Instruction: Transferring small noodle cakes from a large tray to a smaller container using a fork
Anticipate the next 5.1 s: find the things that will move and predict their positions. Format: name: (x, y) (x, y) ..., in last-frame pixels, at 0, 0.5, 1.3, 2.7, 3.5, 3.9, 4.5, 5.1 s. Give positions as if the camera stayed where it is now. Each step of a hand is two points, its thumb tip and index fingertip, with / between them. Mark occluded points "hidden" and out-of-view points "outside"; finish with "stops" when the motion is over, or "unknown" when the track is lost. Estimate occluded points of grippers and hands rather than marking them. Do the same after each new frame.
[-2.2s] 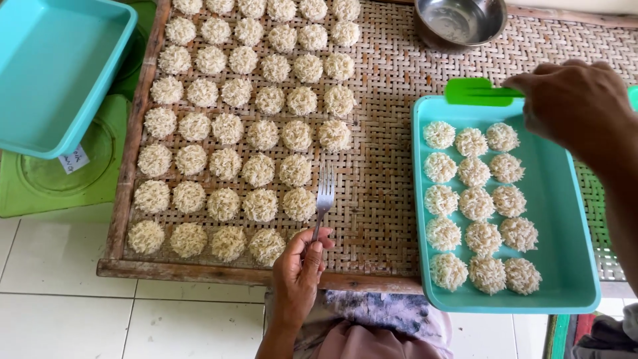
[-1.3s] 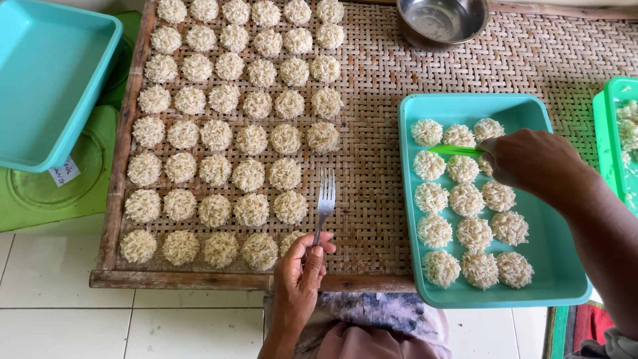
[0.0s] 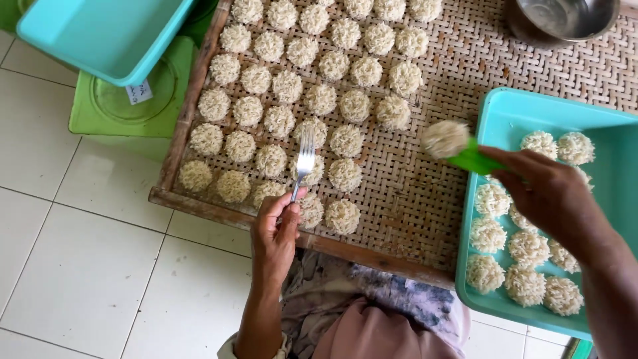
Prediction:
metal fork: (301, 174) (334, 181) (379, 188) (364, 196) (344, 184) (350, 182) stops
green plastic spatula: (483, 163) (416, 155) (440, 153) (401, 131) (438, 155) (426, 144) (435, 179) (430, 182)
round noodle cake: (445, 139) (379, 152) (379, 155) (382, 161) (383, 160) (380, 154) stops
left hand: (296, 208)/(302, 192) (324, 206)/(327, 183) (354, 211)/(368, 188) (348, 216)/(357, 193) (332, 207)/(338, 183) (335, 209)/(341, 182) stops
right hand: (500, 173)/(483, 150) (434, 156)/(414, 143) (463, 154)/(443, 139) (442, 132)/(406, 131) (456, 153)/(444, 142) (453, 140)/(432, 132) (457, 185)/(455, 187) (453, 190)/(433, 175)

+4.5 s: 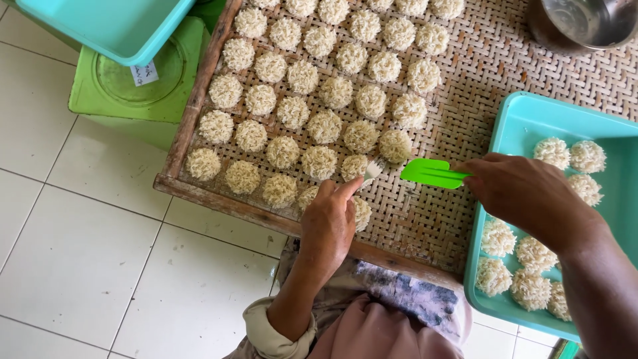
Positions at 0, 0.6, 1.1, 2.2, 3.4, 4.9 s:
metal fork: (364, 179) (366, 182) (416, 200) (430, 214) (432, 218) (436, 221)
green plastic spatula: (454, 177) (448, 180) (606, 202) (601, 172) (599, 185) (561, 182)
round noodle cake: hidden hidden (523, 173) (523, 173) (523, 173) (527, 159)
left hand: (348, 202)/(357, 176) (348, 204)/(358, 178) (390, 230)/(408, 202) (406, 240)/(424, 213) (407, 239)/(423, 216) (410, 242)/(426, 219)
right hand: (477, 184)/(474, 185) (472, 189)/(452, 173) (635, 226)/(631, 198) outside/(614, 152) outside/(609, 170) (598, 197)/(575, 167)

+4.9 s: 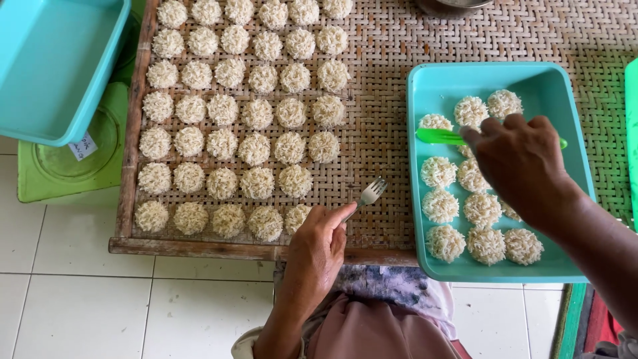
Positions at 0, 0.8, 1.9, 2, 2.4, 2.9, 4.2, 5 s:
metal fork: (360, 204) (374, 191) (244, 185) (256, 188) (316, 211) (316, 213) (257, 202) (285, 232)
green plastic spatula: (464, 139) (505, 136) (442, 153) (408, 172) (358, 181) (373, 165) (308, 170) (362, 184)
round noodle cake: (435, 126) (433, 133) (401, 140) (365, 168) (315, 185) stops
left hand: (342, 230)/(350, 205) (353, 220)/(364, 193) (238, 216)/(237, 189) (245, 217)/(244, 191) (296, 238)/(305, 211) (300, 240)/(311, 216) (247, 232)/(246, 209) (273, 253)/(279, 233)
right hand: (495, 143)/(470, 122) (530, 139)/(517, 123) (461, 159)/(442, 142) (426, 175)/(404, 162) (377, 180)/(354, 178) (402, 165)/(368, 152) (342, 160)/(309, 159) (397, 179)/(367, 175)

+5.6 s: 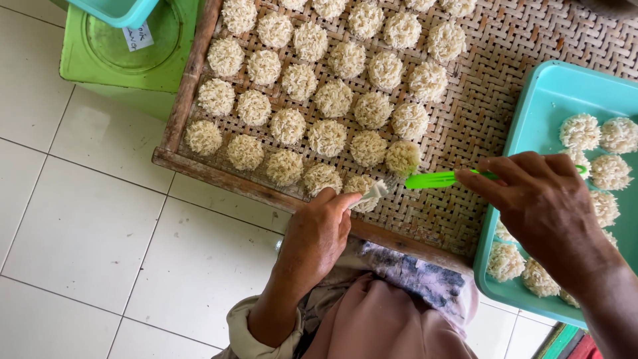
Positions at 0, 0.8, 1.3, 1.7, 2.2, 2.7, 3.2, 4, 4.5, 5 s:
metal fork: (360, 200) (373, 195) (436, 205) (441, 206) (439, 209) (440, 212) (436, 210) (443, 209) stops
green plastic spatula: (454, 177) (499, 158) outside (608, 223) (614, 189) (582, 209) (605, 192) (591, 121) (594, 161) (630, 154)
round noodle cake: (529, 188) (529, 188) (529, 188) (529, 188) (529, 188) (530, 181) (557, 138) (551, 139) (554, 135) (558, 137)
left hand: (345, 216)/(356, 196) (353, 215)/(365, 192) (405, 225)/(418, 206) (410, 226)/(424, 206) (407, 229)/(420, 208) (408, 230)/(426, 211) (405, 229)/(421, 209) (411, 227)/(426, 207) stops
right hand: (500, 189)/(464, 173) (538, 170)/(514, 146) outside outside/(633, 205) outside outside/(614, 207) outside/(630, 179) outside/(594, 127) outside/(616, 151) outside

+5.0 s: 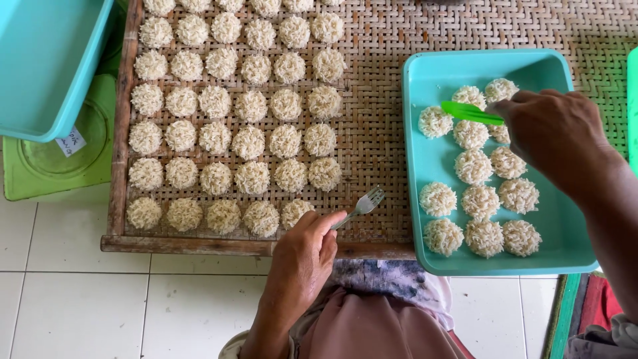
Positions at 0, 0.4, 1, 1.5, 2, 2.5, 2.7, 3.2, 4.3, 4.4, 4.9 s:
metal fork: (356, 211) (359, 208) (404, 137) (409, 133) (410, 136) (408, 136) (406, 135) (389, 142) (306, 217) stops
green plastic spatula: (490, 118) (474, 131) (487, 87) (489, 105) (492, 128) (496, 121) (481, 131) (480, 146) (365, 198) (363, 198) (392, 179)
round noodle cake: (435, 122) (435, 122) (435, 122) (437, 127) (436, 136) (436, 136) (430, 135) (434, 144) (328, 210) stops
left hand: (332, 236)/(341, 214) (336, 232)/(345, 210) (381, 152)/(386, 142) (384, 163)/(386, 151) (386, 160)/(387, 152) (382, 164)/(383, 154) (382, 163)/(382, 155) (362, 159)/(373, 145) (283, 231)/(291, 218) stops
right hand: (527, 110)/(497, 94) (511, 125)/(484, 114) (524, 75)/(499, 67) (521, 95)/(505, 89) (527, 121)/(513, 111) (523, 111)/(500, 106) (497, 121)/(485, 122) (499, 147)/(476, 135) (378, 196)/(358, 192) (374, 195)/(358, 191) (415, 177)/(389, 172)

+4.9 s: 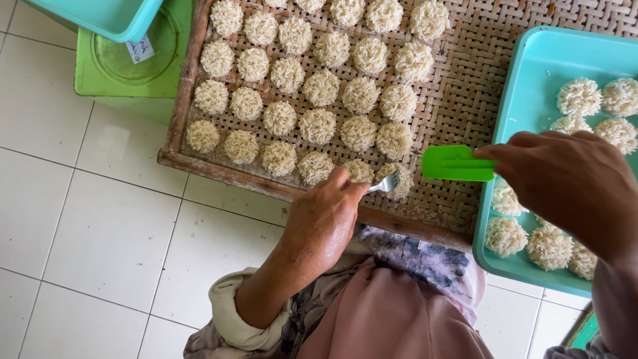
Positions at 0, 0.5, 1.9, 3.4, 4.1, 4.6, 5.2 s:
metal fork: (375, 187) (372, 188) (339, 188) (437, 210) (443, 200) (441, 200) (437, 204)
green plastic spatula: (480, 164) (460, 173) (459, 170) (620, 232) outside outside (631, 192)
left hand: (350, 199)/(359, 185) (345, 204)/(357, 185) (318, 207)/(326, 187) (406, 226)/(422, 207) (411, 220)/(424, 198) (409, 220)/(422, 199) (406, 224)/(419, 205)
right hand: (512, 167)/(479, 155) (491, 177)/(460, 161) (493, 183)/(465, 158) outside outside outside outside

